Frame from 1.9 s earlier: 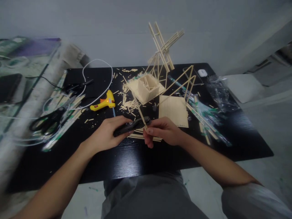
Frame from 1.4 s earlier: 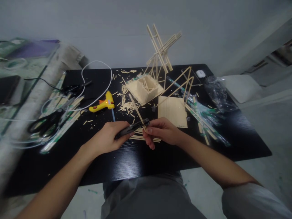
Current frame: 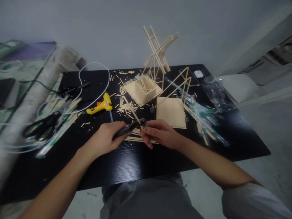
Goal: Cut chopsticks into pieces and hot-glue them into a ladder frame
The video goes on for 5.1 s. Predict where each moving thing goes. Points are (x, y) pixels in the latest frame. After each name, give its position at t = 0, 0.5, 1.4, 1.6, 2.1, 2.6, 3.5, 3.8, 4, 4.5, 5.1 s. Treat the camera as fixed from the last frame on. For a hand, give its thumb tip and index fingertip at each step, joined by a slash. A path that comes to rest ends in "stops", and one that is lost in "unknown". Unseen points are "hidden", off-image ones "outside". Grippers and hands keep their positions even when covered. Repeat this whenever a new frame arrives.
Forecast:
black cutting pliers: (129, 128) (129, 128) (127, 123) (129, 127) (132, 131) (119, 115) (122, 116) (122, 116) (122, 116) (128, 122) (123, 116)
wooden chopstick: (134, 113) (134, 113) (135, 112) (138, 114) (143, 120) (138, 129) (134, 139) (134, 139) (134, 137) (135, 129) (132, 127)
left hand: (129, 132)/(122, 136) (129, 132)/(124, 136) (126, 127)/(119, 128) (129, 132)/(118, 132) (132, 132)/(120, 136) (129, 124)/(129, 125) (132, 128)/(128, 133) (134, 128)/(129, 131) (135, 129)/(129, 129) (139, 134)/(134, 133) (136, 131)/(131, 130)
right hand: (144, 129)/(144, 138) (143, 128)/(144, 137) (145, 124)/(146, 123) (144, 115)/(141, 117) (143, 125)/(143, 128) (138, 134)/(138, 136) (135, 145)/(134, 138) (134, 146)/(134, 138) (134, 146)/(134, 137) (135, 138)/(140, 124) (134, 135)/(132, 138)

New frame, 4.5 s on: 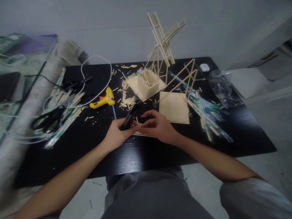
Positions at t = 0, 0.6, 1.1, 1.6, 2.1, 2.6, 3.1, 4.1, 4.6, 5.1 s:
black cutting pliers: (130, 116) (125, 110) (126, 111) (123, 109) (127, 113) (133, 116) (133, 116) (126, 116) (132, 122) (132, 124)
wooden chopstick: (137, 123) (135, 121) (135, 119) (136, 116) (144, 107) (144, 107) (143, 108) (139, 110) (146, 113) (146, 115)
left hand: (142, 128)/(137, 127) (139, 125)/(134, 124) (140, 126)/(135, 126) (132, 117)/(132, 123) (127, 118)/(123, 111) (131, 122)/(128, 119) (127, 124)/(125, 123) (128, 119)/(119, 125) (133, 128)/(125, 122) (135, 125)/(121, 128)
right hand: (138, 131)/(143, 119) (136, 128)/(135, 132) (136, 128)/(137, 134) (138, 127)/(138, 133) (149, 114)/(146, 115) (148, 115)/(146, 116) (147, 116)/(145, 119) (149, 115)/(154, 120) (145, 116)/(142, 117) (145, 118)/(145, 120)

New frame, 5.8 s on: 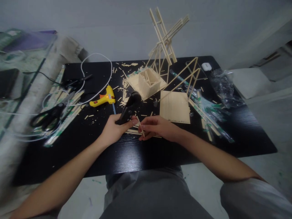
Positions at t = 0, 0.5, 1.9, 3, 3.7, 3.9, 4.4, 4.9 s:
wooden chopstick: (141, 127) (138, 130) (137, 128) (137, 125) (137, 120) stops
right hand: (139, 127)/(140, 130) (140, 135)/(140, 131) (137, 137)/(138, 131) (139, 126)/(139, 130) stops

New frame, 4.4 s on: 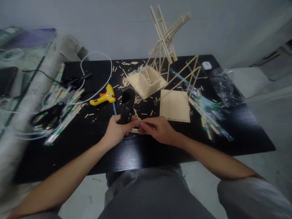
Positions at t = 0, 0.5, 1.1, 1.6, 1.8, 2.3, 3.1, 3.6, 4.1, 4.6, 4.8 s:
black cutting pliers: (126, 107) (125, 107) (124, 106) (125, 106) (125, 107) (120, 104) (133, 112) (133, 113) (132, 112) (124, 111) (126, 113)
wooden chopstick: (137, 117) (137, 118) (136, 120) (136, 118) (137, 118) (145, 107) (145, 105) (144, 106) (143, 105) (139, 104) (141, 106)
left hand: (140, 122)/(138, 122) (140, 121)/(138, 121) (139, 120)/(136, 121) (141, 121)/(136, 122) (141, 122)/(137, 122) (121, 110)/(120, 104) (126, 119)/(126, 114) (124, 122)/(124, 119) (123, 120)/(122, 115) (127, 115)/(118, 111) (130, 116)/(118, 116)
right hand: (139, 125)/(138, 132) (139, 125)/(139, 132) (137, 129)/(136, 129) (137, 125)/(137, 132) (138, 125)/(139, 133) (147, 114)/(144, 117) (149, 113)/(146, 115) (147, 115)/(145, 117) (147, 114)/(145, 116) (147, 118)/(152, 122) (146, 118)/(153, 122)

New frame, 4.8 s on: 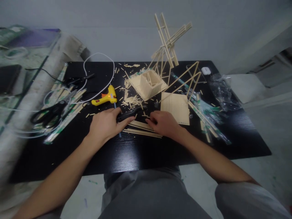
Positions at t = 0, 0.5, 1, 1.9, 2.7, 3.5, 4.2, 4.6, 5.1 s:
black cutting pliers: (127, 114) (133, 123) (133, 118) (133, 115) (132, 115) (142, 126) (142, 138) (143, 137) (143, 140)
wooden chopstick: (142, 107) (149, 120) (151, 118) (143, 131) (141, 129) (141, 123) (141, 125) stops
left hand: (132, 117)/(119, 117) (138, 123)/(123, 128) (135, 117)/(118, 123) (142, 126)/(141, 126) (140, 125)/(138, 125) (138, 130)/(140, 119) (133, 132)/(140, 122) stops
right hand: (147, 120)/(153, 123) (147, 116)/(146, 117) (148, 112)/(149, 114) (140, 131)/(140, 131) (140, 131)/(139, 125) (143, 128)/(143, 118) (140, 129)/(142, 128) (141, 129)/(142, 129) (140, 130)/(140, 130)

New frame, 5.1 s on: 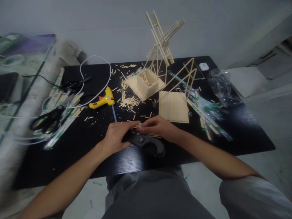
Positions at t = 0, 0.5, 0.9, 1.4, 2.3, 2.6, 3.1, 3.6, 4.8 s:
black cutting pliers: (142, 141) (134, 124) (136, 130) (139, 141) (138, 144) (138, 144) (139, 145) (139, 143) (132, 114)
left hand: (132, 135)/(139, 123) (141, 130)/(138, 118) (137, 132)/(138, 120) (135, 134)/(139, 122) (136, 139)/(140, 123) (135, 139)/(140, 123) (136, 139)/(141, 124) (135, 137)/(140, 124) (124, 120)/(123, 114)
right hand: (138, 131)/(138, 131) (141, 126)/(141, 126) (140, 129)/(140, 129) (138, 130)/(138, 131) (137, 133)/(137, 133) (138, 133)/(138, 133) (137, 133)/(137, 134) (137, 133)/(138, 134) (146, 116)/(145, 117)

